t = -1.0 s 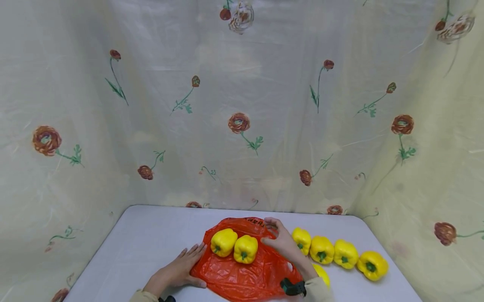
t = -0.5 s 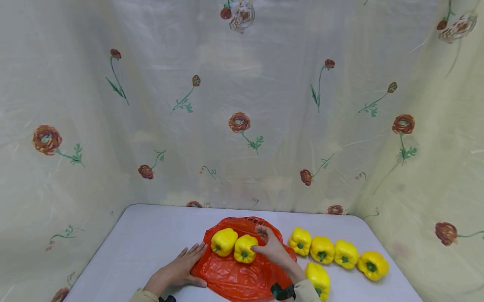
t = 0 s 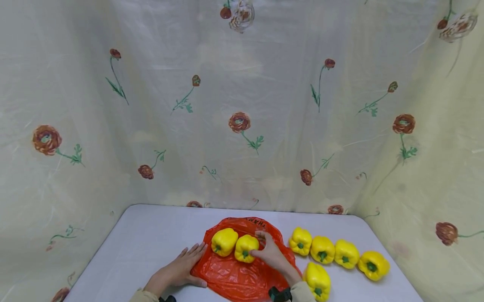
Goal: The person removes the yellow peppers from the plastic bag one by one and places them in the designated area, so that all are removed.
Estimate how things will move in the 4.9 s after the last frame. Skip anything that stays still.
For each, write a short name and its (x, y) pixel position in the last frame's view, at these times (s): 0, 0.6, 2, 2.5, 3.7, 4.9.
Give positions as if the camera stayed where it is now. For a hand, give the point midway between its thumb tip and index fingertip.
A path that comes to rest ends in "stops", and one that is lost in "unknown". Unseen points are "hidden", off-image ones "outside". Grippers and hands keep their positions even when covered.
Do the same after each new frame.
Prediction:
yellow bell pepper: (247, 248) (245, 249) (248, 245) (251, 244) (286, 252) (343, 266)
right hand: (257, 234) (254, 239) (257, 234) (259, 232) (292, 241) (346, 253)

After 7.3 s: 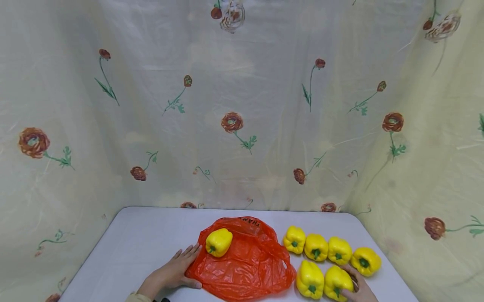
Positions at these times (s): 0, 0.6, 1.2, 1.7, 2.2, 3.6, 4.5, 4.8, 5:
right hand: (339, 268) (343, 259) (337, 251) (317, 236) (290, 228) (243, 227) (230, 229) (227, 233) (227, 235)

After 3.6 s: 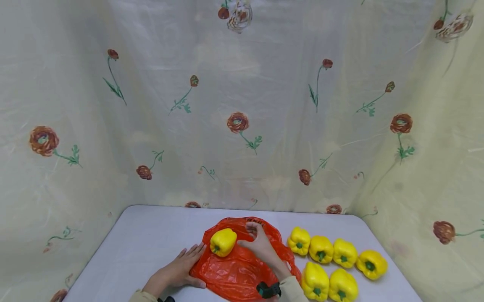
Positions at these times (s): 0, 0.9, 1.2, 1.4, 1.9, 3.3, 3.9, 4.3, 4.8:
yellow bell pepper: (223, 242) (223, 242) (223, 243) (222, 244) (223, 247) (233, 251) (246, 258) (259, 261) (283, 263)
right hand: (247, 227) (234, 230) (232, 233) (231, 235) (231, 238) (239, 241) (252, 246) (263, 250) (287, 251)

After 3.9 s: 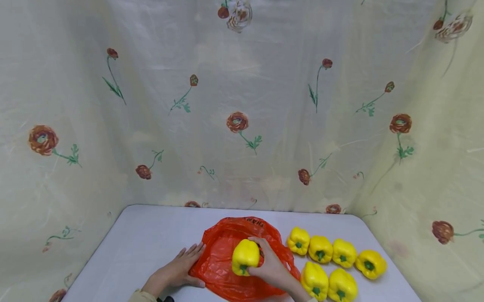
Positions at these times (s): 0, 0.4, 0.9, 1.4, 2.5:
yellow bell pepper: (246, 258) (259, 261) (282, 263) (315, 264) (372, 271)
right hand: (251, 245) (263, 249) (286, 251) (317, 252) (370, 259)

